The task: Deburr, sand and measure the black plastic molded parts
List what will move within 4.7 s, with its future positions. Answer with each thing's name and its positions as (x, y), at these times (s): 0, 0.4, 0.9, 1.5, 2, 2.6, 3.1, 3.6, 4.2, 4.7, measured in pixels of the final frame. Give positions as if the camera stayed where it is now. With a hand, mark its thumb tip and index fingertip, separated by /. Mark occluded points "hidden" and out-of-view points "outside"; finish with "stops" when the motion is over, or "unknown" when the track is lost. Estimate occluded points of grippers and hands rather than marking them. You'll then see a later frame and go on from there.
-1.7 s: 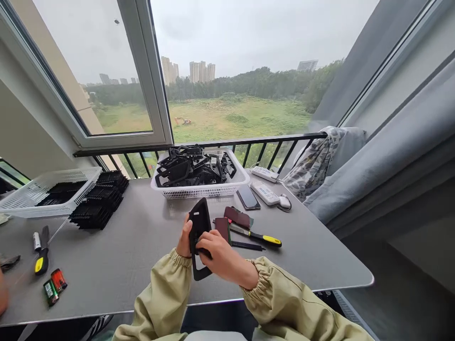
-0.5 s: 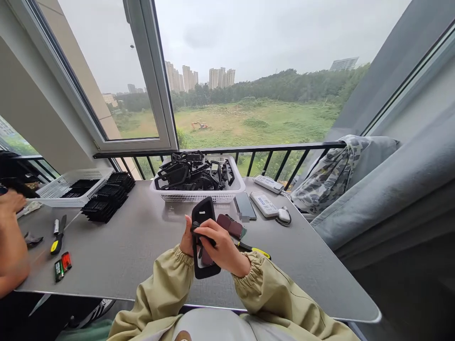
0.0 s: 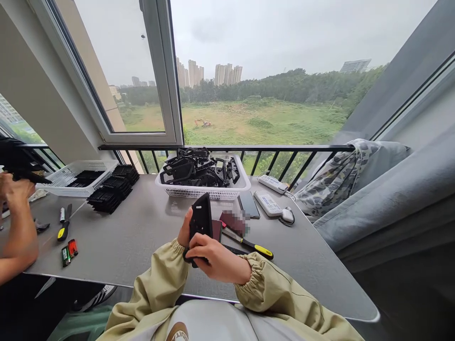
crumpled black sandpaper piece: (196, 258) (220, 216) (199, 257) (210, 234) (226, 233) (221, 214) (226, 208) (224, 214) (224, 203) (218, 203)
left hand: (189, 206)/(203, 210) (189, 208)/(202, 210) (180, 206)/(192, 210) (196, 203)/(195, 199) (197, 208)/(197, 203) (214, 228)/(209, 215) (207, 222)/(205, 210) (205, 218)/(200, 209) (201, 217)/(202, 206) (213, 225)/(211, 212)
right hand: (196, 254)/(185, 260) (219, 216)/(208, 215) (200, 258)/(186, 259) (202, 236)/(201, 227) (217, 224)/(215, 223) (216, 212)/(208, 210) (219, 208)/(214, 206) (219, 212)/(214, 213) (219, 200)/(215, 200) (215, 202)/(206, 200)

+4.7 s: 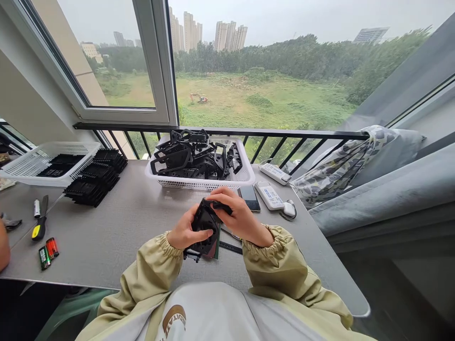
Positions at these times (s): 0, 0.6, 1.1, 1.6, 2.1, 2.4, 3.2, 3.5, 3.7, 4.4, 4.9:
black plastic molded frame: (203, 228) (201, 225) (200, 224) (199, 225) (201, 223) (201, 219) (201, 221) (200, 223) (196, 219) stops
crumpled black sandpaper piece: (220, 207) (208, 210) (222, 207) (212, 213) (212, 220) (221, 210) (220, 207) (219, 208) (224, 208) (227, 203) (223, 211)
left hand: (214, 232)/(211, 214) (213, 225)/(206, 216) (211, 221)/(203, 207) (209, 220)/(203, 204) (212, 226)/(207, 201) (209, 225)/(206, 201) (210, 225)/(205, 201) (208, 219)/(205, 201) (202, 214)/(196, 200) stops
right hand: (217, 205)/(206, 203) (219, 213)/(200, 211) (219, 208)/(209, 201) (209, 217)/(200, 216) (209, 218)/(200, 217) (216, 209)/(207, 209) (214, 204)/(206, 204) (215, 204)/(207, 204) (219, 207)/(212, 208) (224, 203)/(214, 201) (220, 209)/(211, 210)

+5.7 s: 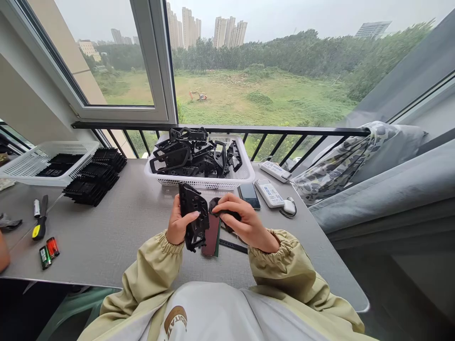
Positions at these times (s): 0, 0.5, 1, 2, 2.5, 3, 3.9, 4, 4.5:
black plastic molded frame: (194, 217) (198, 223) (198, 223) (199, 222) (199, 222) (199, 209) (194, 206) (192, 207) (189, 205)
crumpled black sandpaper piece: (224, 212) (217, 210) (220, 204) (218, 212) (217, 214) (221, 214) (217, 219) (221, 222) (224, 217)
left hand: (200, 211)/(191, 198) (193, 199)/(193, 197) (188, 197)/(192, 197) (184, 195)/(189, 196) (182, 193)/(185, 196) (193, 195)/(189, 194) (185, 194)/(181, 193) (183, 194)/(179, 192) (177, 194)/(173, 192)
right hand: (223, 211)/(214, 215) (211, 210)/(204, 212) (216, 199)/(210, 198) (211, 210)/(204, 207) (213, 215)/(204, 214) (214, 213)/(205, 209) (214, 219)/(207, 219) (215, 220)/(209, 222) (221, 213)/(216, 215)

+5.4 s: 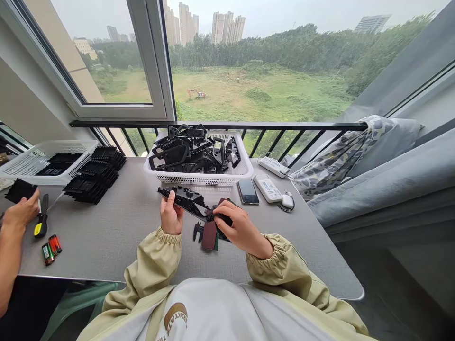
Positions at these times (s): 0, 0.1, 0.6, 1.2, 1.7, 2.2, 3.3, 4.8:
black plastic molded frame: (189, 202) (189, 203) (191, 204) (190, 202) (188, 202) (196, 222) (204, 249) (194, 222)
crumpled black sandpaper piece: (221, 221) (221, 223) (232, 223) (219, 221) (224, 219) (225, 212) (225, 222) (226, 193)
left hand: (173, 190)/(172, 192) (173, 190)/(172, 191) (174, 191)/(175, 186) (172, 191)/(173, 188) (171, 191)/(172, 184) (182, 200)/(185, 197) (200, 232)/(197, 216) (188, 206)/(189, 200)
right hand: (217, 216)/(211, 219) (215, 218)/(212, 222) (224, 213)/(220, 215) (213, 220)/(211, 222) (220, 211)/(217, 212) (218, 206)/(215, 207) (224, 222)/(214, 219) (227, 225)/(224, 222)

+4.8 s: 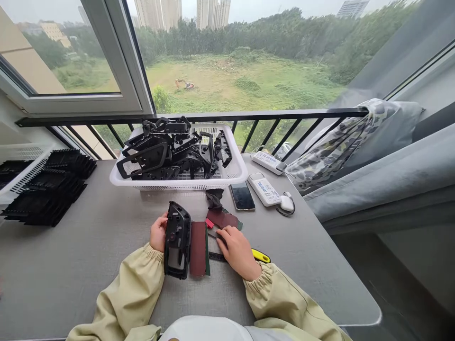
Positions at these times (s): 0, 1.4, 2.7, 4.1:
black plastic molded frame: (178, 240) (157, 240) (181, 262) (181, 222)
black caliper: (217, 257) (198, 272) (200, 235) (212, 227)
left hand: (170, 220)/(171, 213) (148, 220)/(147, 221) (181, 238)/(188, 231) (173, 228)/(167, 224)
right hand: (218, 238)/(215, 234) (210, 278)/(199, 281) (206, 240)/(205, 227) (217, 235)/(216, 221)

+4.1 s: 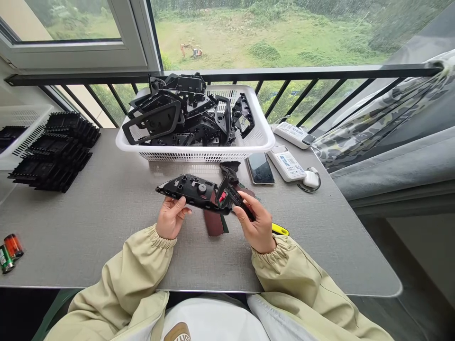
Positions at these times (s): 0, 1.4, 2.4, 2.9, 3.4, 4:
black plastic molded frame: (195, 192) (190, 190) (184, 194) (184, 194) (180, 204) (178, 215)
black caliper: (234, 195) (223, 197) (223, 198) (236, 192) (224, 200) (222, 202)
left hand: (187, 197)/(179, 193) (199, 213)/(201, 193) (199, 213)/(200, 196) (202, 213)/(200, 202) (200, 212)/(199, 206) (205, 219)/(201, 204)
right hand: (235, 206)/(234, 192) (227, 206)/(228, 193) (227, 207)/(226, 193) (234, 202)/(235, 189) (225, 208)/(223, 197) (222, 211)/(220, 196)

